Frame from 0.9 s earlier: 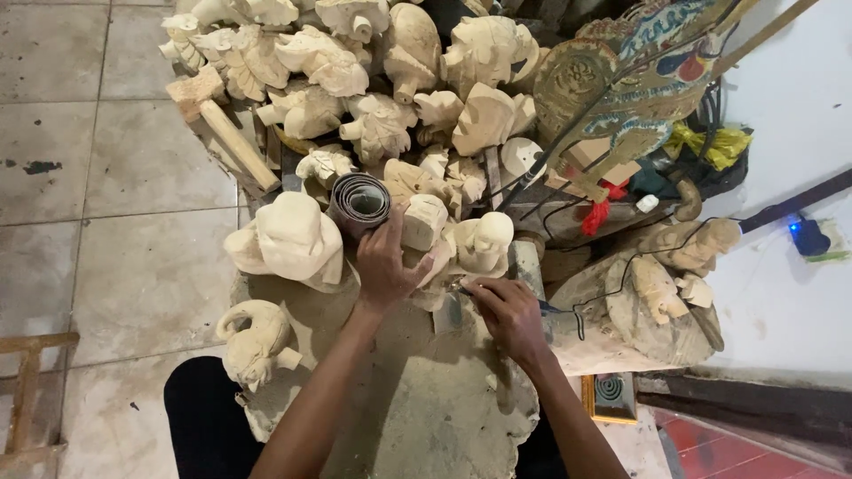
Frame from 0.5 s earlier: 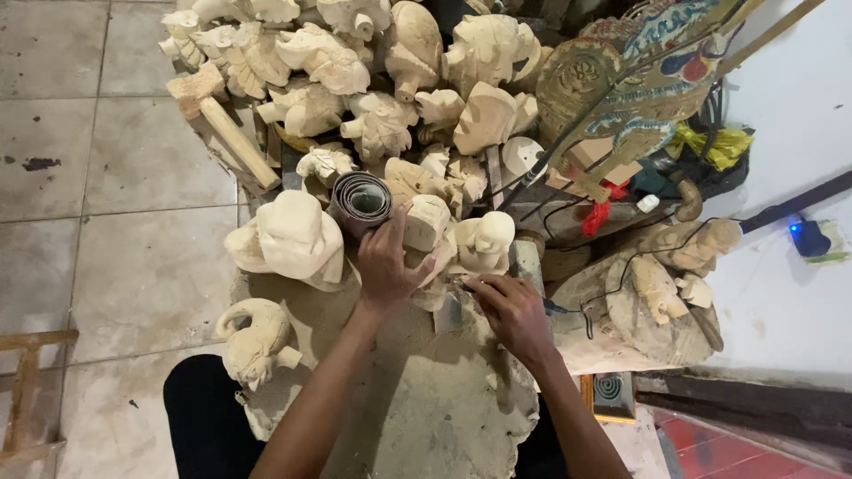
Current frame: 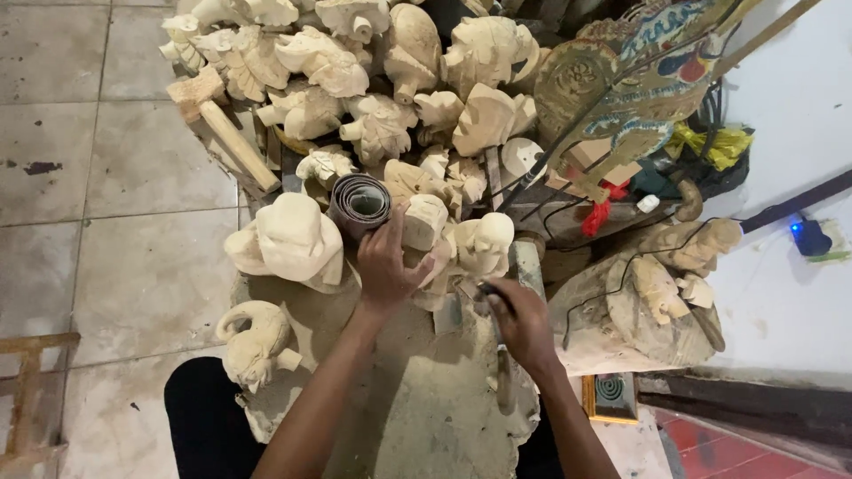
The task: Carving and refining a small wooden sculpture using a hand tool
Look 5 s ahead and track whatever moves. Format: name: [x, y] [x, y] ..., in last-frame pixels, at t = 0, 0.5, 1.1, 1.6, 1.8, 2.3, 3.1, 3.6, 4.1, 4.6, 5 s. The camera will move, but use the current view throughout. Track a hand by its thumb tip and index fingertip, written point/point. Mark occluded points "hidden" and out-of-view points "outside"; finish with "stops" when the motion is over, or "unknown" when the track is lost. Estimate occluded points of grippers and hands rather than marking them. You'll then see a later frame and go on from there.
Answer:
small pale wooden sculpture with a squarish end: [425, 233] [421, 233] [423, 253] [423, 251] [423, 252] [425, 259] [425, 259] [426, 260] [426, 258] [425, 257] [417, 253]
black corded rotary carving tool: [498, 301] [485, 305] [479, 297] [465, 292] [459, 294] [457, 297] stops
left hand: [436, 256]/[406, 202] [434, 254]/[400, 206] [442, 269]/[401, 218] [439, 264]/[410, 217] [437, 264]/[409, 219] [435, 271]/[416, 229] [437, 269]/[418, 227] [438, 272]/[420, 230] [436, 271]/[418, 229] [439, 268]/[417, 228] [434, 264]/[408, 217]
right hand: [486, 297]/[480, 281] [477, 298]/[477, 286] [473, 291]/[472, 280] [462, 290]/[460, 274] [456, 289]/[455, 275] [453, 294]/[452, 280] [452, 293]/[450, 280] [458, 296]/[455, 282] [453, 296]/[449, 280] [452, 299]/[452, 274] [446, 299]/[445, 277]

